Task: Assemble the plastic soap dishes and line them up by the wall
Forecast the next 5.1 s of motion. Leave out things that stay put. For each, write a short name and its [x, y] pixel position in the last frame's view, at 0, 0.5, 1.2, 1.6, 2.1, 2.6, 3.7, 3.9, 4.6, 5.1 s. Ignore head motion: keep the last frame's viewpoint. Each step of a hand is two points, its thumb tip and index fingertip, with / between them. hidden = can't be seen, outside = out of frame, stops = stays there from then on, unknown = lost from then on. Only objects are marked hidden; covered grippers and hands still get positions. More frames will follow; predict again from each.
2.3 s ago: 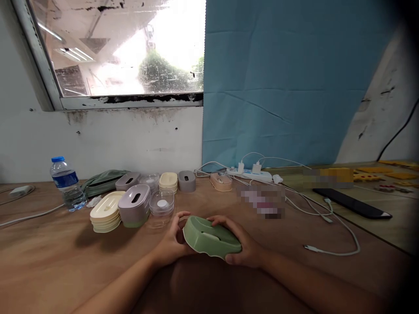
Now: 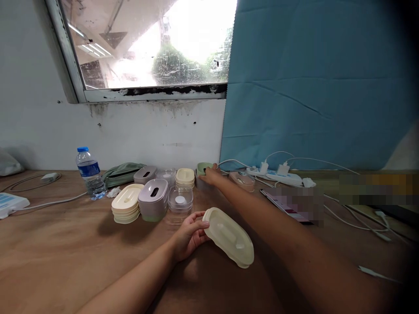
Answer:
cream soap dish base: [228, 236] [229, 237] [229, 237] [220, 205] [205, 201] stops
pink slotted soap dish insert: [244, 181] [244, 181] [244, 181] [244, 181] [244, 181] [240, 182] [249, 245] [247, 261] [240, 256] [239, 257]
cream soap dish base: hidden hidden hidden hidden hidden hidden [247, 254] [245, 269] [238, 264] [238, 264]
clear soap dish lid: [244, 177] [244, 177] [244, 177] [244, 177] [244, 177] [240, 179] [247, 237] [244, 251] [250, 211] [193, 189]
left hand: [210, 225]/[207, 214] [210, 225]/[207, 214] [207, 222]/[198, 216] [220, 241]/[207, 235] [218, 241]/[204, 238] [217, 240]/[204, 237] [222, 251]/[215, 233] [231, 290]/[225, 230] [219, 287]/[220, 226] [222, 288]/[222, 231]
right hand: [199, 177]/[207, 172] [197, 178]/[205, 172] [256, 266]/[240, 262] [221, 222]/[215, 217] [199, 213]/[198, 207] [235, 191]/[239, 177] [272, 264]/[268, 241] [272, 282]/[251, 239] [275, 201]/[256, 212] [198, 185]/[203, 182]

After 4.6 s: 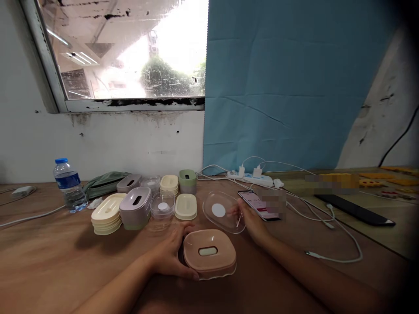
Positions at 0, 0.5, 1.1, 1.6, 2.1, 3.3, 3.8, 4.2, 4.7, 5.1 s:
pink slotted soap dish insert: [209, 252] [206, 252] [204, 251] [203, 247] [198, 246] [199, 241] [206, 219] [220, 205] [215, 200] [218, 200]
cream soap dish base: [209, 261] [209, 260] [209, 259] [207, 255] [202, 254] [203, 249] [203, 249] [205, 252] [206, 247] [192, 206]
clear soap dish lid: [222, 211] [173, 194] [163, 203] stops
left hand: [192, 284]/[196, 227] [194, 284]/[198, 232] [193, 284]/[198, 231] [192, 278]/[194, 225] [188, 274]/[186, 224] [184, 274]/[184, 222] [184, 276]/[185, 218] [185, 288]/[194, 245] [198, 283]/[196, 267] [201, 225]/[199, 228]
right hand: [242, 201]/[229, 212] [177, 191]/[183, 187] [168, 199]/[172, 195] [206, 256]/[194, 236] unknown

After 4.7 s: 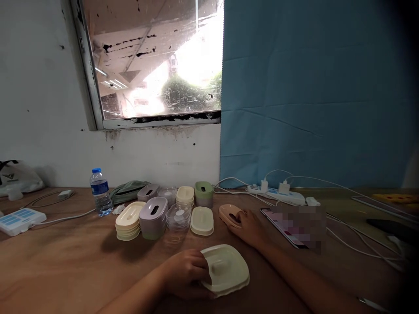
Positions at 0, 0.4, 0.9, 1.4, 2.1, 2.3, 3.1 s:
pink slotted soap dish insert: [233, 217] [234, 217] [232, 216] [235, 197] [202, 185] stops
cream soap dish base: [223, 269] [209, 222] [203, 216] stops
left hand: [215, 309]/[213, 291] [218, 243]/[215, 246] [214, 228]/[211, 227] [216, 238]/[214, 230] [216, 242]/[215, 239] stops
right hand: [231, 224]/[237, 221] [230, 222]/[237, 221] [236, 231]/[235, 222] [233, 207]/[236, 202] [197, 191]/[203, 187] stops

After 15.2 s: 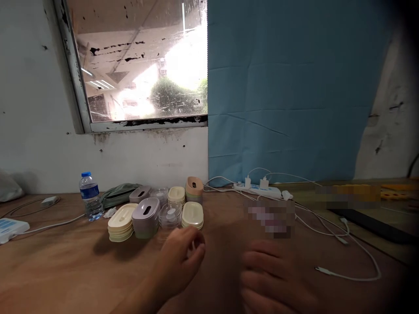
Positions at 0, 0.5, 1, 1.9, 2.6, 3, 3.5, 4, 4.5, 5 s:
cream soap dish base: [192, 214] [192, 214] [193, 214] [194, 214] [221, 252] [223, 256] stops
left hand: [197, 249]/[200, 251] [193, 244]/[191, 250] [193, 232]/[196, 230] [194, 225]/[196, 225] [197, 249]/[205, 253] [196, 238]/[193, 250] [188, 238]/[184, 249] [185, 240]/[184, 248] [187, 244]/[186, 249] [192, 249]/[189, 253]

